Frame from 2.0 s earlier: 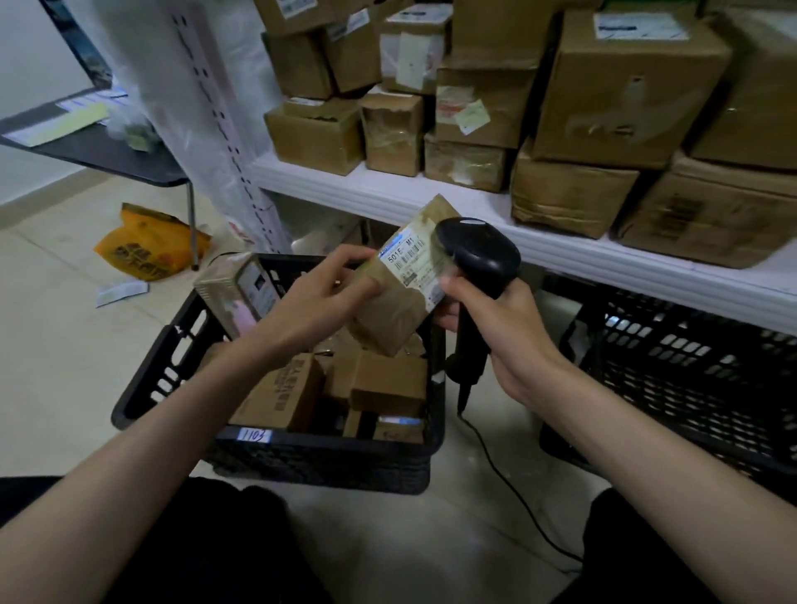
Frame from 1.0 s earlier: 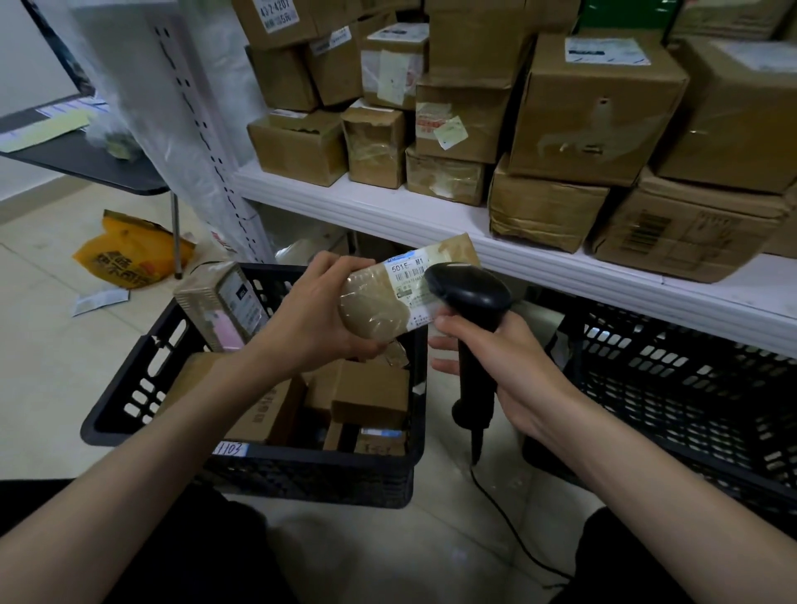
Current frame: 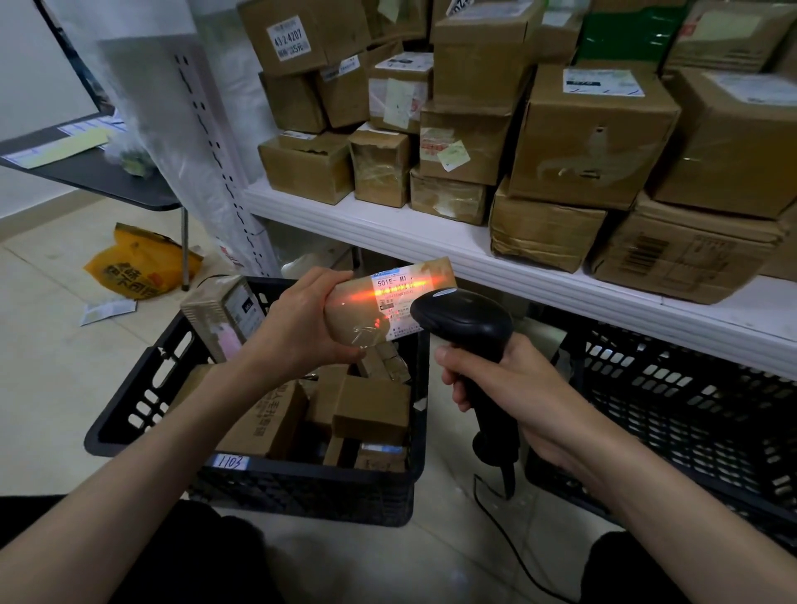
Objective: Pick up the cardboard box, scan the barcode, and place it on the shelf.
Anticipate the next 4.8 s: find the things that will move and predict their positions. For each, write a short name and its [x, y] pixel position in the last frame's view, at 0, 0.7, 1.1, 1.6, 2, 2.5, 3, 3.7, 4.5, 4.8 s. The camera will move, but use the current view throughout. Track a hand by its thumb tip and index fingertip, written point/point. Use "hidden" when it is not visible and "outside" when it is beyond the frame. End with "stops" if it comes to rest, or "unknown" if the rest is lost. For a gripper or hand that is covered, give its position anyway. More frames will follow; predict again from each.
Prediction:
black handheld barcode scanner: [479, 354] [505, 307] [531, 257] [516, 202] [519, 207] [476, 264] [429, 322] [462, 327] [485, 332] [504, 319]
long taped cardboard box with blue-marked label: [389, 303] [389, 277] [323, 141] outside outside [345, 15] stops
small cardboard box with white label and diamond sticker: [371, 410] [371, 410] [371, 410] [371, 410] [371, 410] [371, 410] [371, 410] [374, 386] [398, 317] [415, 319]
left hand: [364, 353]/[351, 270] [366, 332]/[350, 250] [324, 218]/[258, 151] outside outside [317, 121]/[271, 82] [349, 385]/[329, 338] [354, 409]/[353, 350] [401, 312]/[366, 271] [403, 358]/[370, 266]
right hand: [436, 354]/[436, 363] [458, 305]/[455, 308] [479, 256]/[475, 257] [475, 201]/[474, 213] [479, 208]/[482, 228] [436, 268]/[438, 276] [404, 335]/[407, 338] [435, 342]/[440, 338] [449, 318]/[453, 302] [466, 327]/[471, 308]

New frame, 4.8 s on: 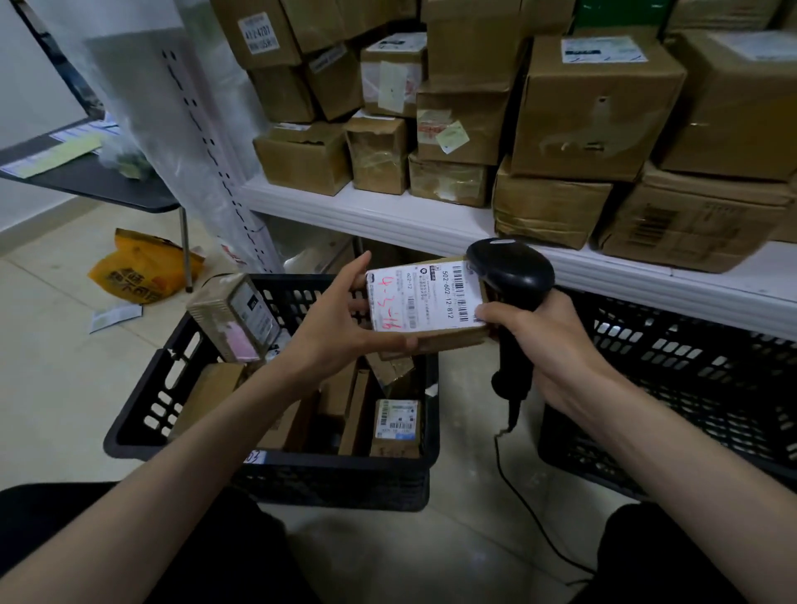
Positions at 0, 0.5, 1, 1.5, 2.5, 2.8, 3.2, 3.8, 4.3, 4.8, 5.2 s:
black handheld barcode scanner: [513, 299] [516, 281] [533, 282] [510, 305] [516, 290] [520, 269] [512, 229] [542, 198] [487, 238] [476, 317] [478, 319]
small cardboard box with white label and diamond sticker: [423, 304] [449, 350] [408, 269] [393, 263] [400, 254] [429, 229] [357, 59] outside [398, 4] stops
worn cardboard box with 032 label: [391, 370] [391, 370] [391, 370] [391, 370] [391, 370] [391, 370] [391, 370] [391, 370] [391, 370] [386, 344] [389, 337]
left hand: [414, 344]/[374, 254] [424, 376]/[429, 355] [419, 304]/[389, 293] [406, 298]/[370, 280] [404, 285]/[375, 268] [423, 270]/[398, 251] [360, 129]/[317, 118] outside/[348, 13] [368, 58]/[361, 80] [392, 345]/[374, 347] [420, 349]/[358, 333]
right hand: [475, 309]/[478, 289] [488, 320]/[477, 284] [492, 291]/[496, 283] [466, 310]/[457, 308] [472, 298]/[469, 283] [473, 275]/[473, 246] [466, 232]/[463, 216] [499, 198]/[501, 170] [446, 241]/[444, 233] [447, 326]/[447, 322] [448, 330]/[446, 323]

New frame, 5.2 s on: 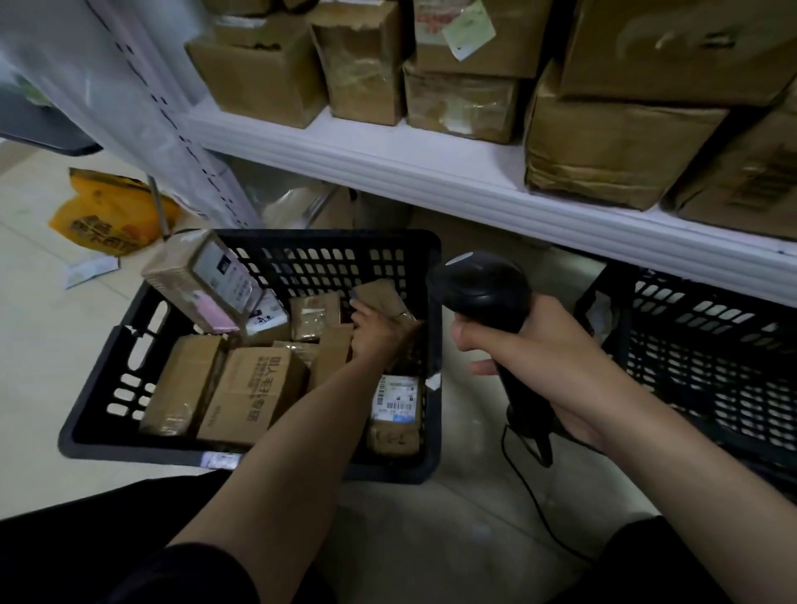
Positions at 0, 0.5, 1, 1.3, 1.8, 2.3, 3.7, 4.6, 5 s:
black handheld barcode scanner: [496, 318] [508, 308] [509, 329] [539, 318] [584, 312] [627, 360] outside outside outside
worn cardboard box with 032 label: [385, 309] [357, 303] [408, 303] [442, 289] [461, 289] [432, 273] hidden outside outside
left hand: [422, 321]/[350, 301] [365, 316]/[334, 282] [381, 352]/[356, 241] [427, 307]/[378, 243] [439, 350]/[399, 262] [428, 331]/[370, 238] outside outside outside
right hand: [454, 332]/[452, 321] [455, 323]/[453, 315] [455, 336]/[461, 311] [484, 342]/[493, 311] [519, 324]/[536, 296] [554, 362]/[558, 380] outside outside [719, 270]/[698, 233]

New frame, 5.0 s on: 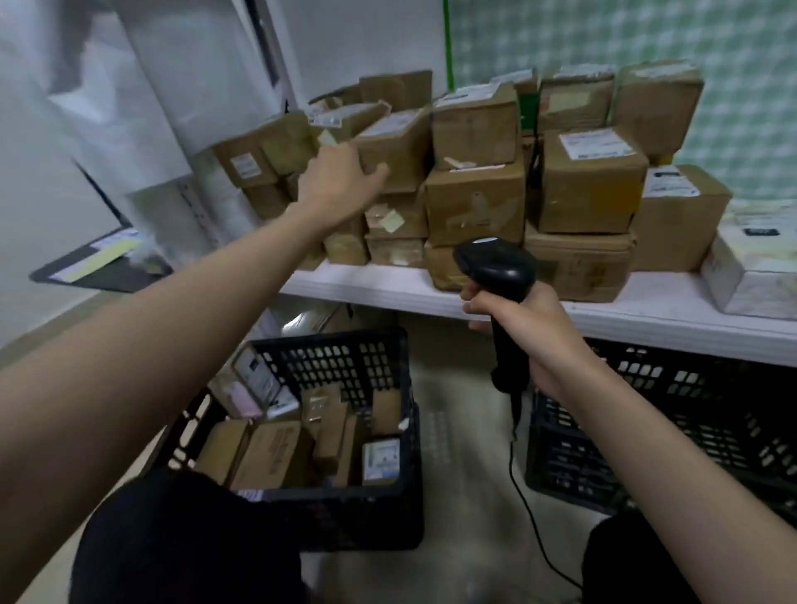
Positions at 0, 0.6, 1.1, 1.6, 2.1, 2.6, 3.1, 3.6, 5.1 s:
black handheld barcode scanner: [502, 293] [356, 390] [366, 377] [426, 345] [468, 338] [465, 346] [465, 337] [457, 358] [766, 151]
cardboard box with printed Chinese characters: [273, 456] [274, 451] [275, 414] [354, 346] [392, 347] [394, 332] [383, 325] [374, 317] [650, 102]
left hand: [385, 162]/[365, 182] [291, 442]/[263, 424] [295, 439]/[268, 398] [390, 388]/[351, 319] [418, 382]/[388, 330] [384, 358]/[370, 331] [380, 354]/[366, 331] [370, 348]/[353, 324] [611, 120]/[566, 119]
right hand: [468, 300]/[463, 289] [331, 400]/[330, 393] [343, 389]/[339, 386] [399, 350]/[393, 344] [440, 344]/[434, 333] [437, 350]/[434, 335] [438, 348]/[432, 345] [426, 363]/[427, 369] [700, 147]/[706, 140]

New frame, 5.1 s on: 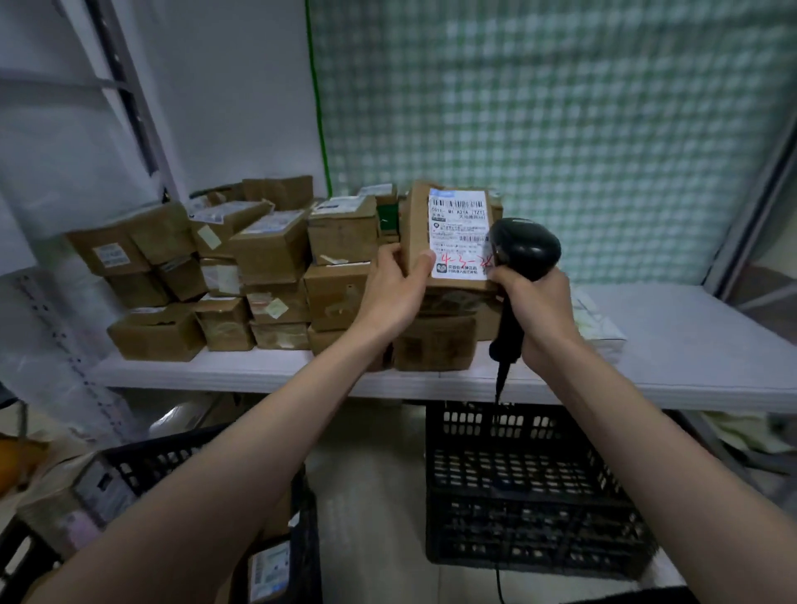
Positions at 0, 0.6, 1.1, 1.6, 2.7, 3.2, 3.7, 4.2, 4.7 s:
black handheld barcode scanner: [518, 274] [471, 201] [476, 219] [333, 386] [281, 445] [285, 452] [306, 450] [303, 445] [392, 412]
cardboard box with printed Chinese characters: [450, 239] [428, 221] [418, 227] [412, 242] stops
small cardboard box with yellow tape: [202, 556] [202, 556] [202, 556] [202, 556] [192, 528] [213, 430] [222, 424] [238, 422] [324, 390]
left hand: [428, 248]/[403, 242] [431, 220]/[405, 187] [413, 222]/[375, 190] [221, 406]/[193, 390] [197, 536]/[180, 546] [189, 461]/[193, 457] [200, 455]/[206, 453] [211, 453]/[217, 443] [293, 425]/[305, 407]
right hand: [481, 271]/[488, 263] [440, 203]/[453, 203] [446, 217]/[456, 218] [310, 398]/[310, 399] [261, 459]/[257, 463] [262, 465]/[260, 471] [311, 481]/[305, 455] [302, 476]/[293, 441] [363, 425]/[375, 427]

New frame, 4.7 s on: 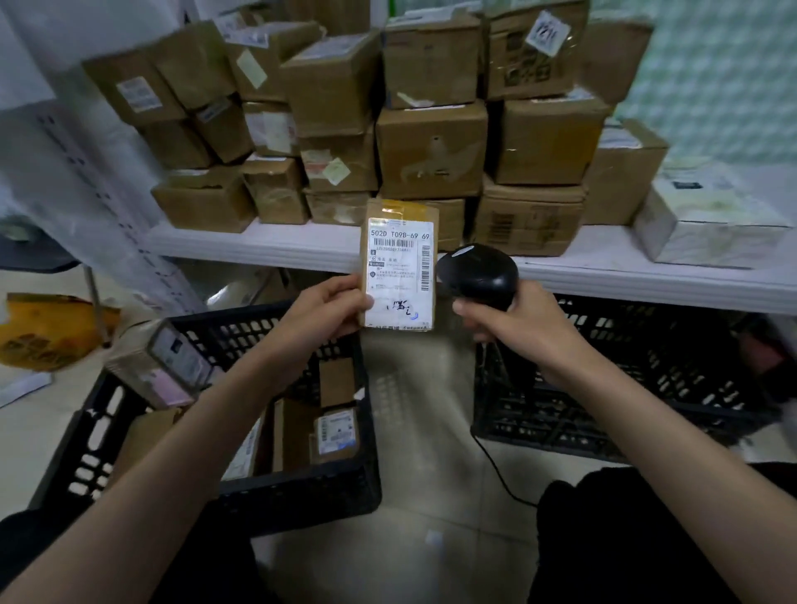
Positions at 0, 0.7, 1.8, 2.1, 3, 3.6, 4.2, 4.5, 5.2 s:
black handheld barcode scanner: [486, 293] [725, 301] [635, 287] [508, 317] [283, 356] [289, 359] [314, 348] [371, 337] [409, 380]
small cardboard box with yellow tape: [400, 265] [627, 257] [599, 233] stops
taped cardboard box with 15H label: [143, 442] [143, 442] [143, 442] [143, 442] [139, 441] [146, 438] [170, 379] [270, 342] [307, 328]
left hand: [368, 301]/[379, 283] [639, 292]/[597, 265] [567, 284]/[531, 261] [426, 346]/[403, 305] [176, 459]/[144, 443] [165, 462]/[141, 435] [180, 402]/[125, 346] [258, 357]/[252, 344] [307, 347]/[290, 328]
right hand: [452, 305]/[461, 309] [682, 296]/[686, 282] [611, 295]/[607, 284] [490, 336]/[488, 332] [267, 377]/[267, 368] [279, 379]/[276, 372] [300, 368]/[298, 364] [350, 355]/[348, 349] [379, 391]/[381, 396]

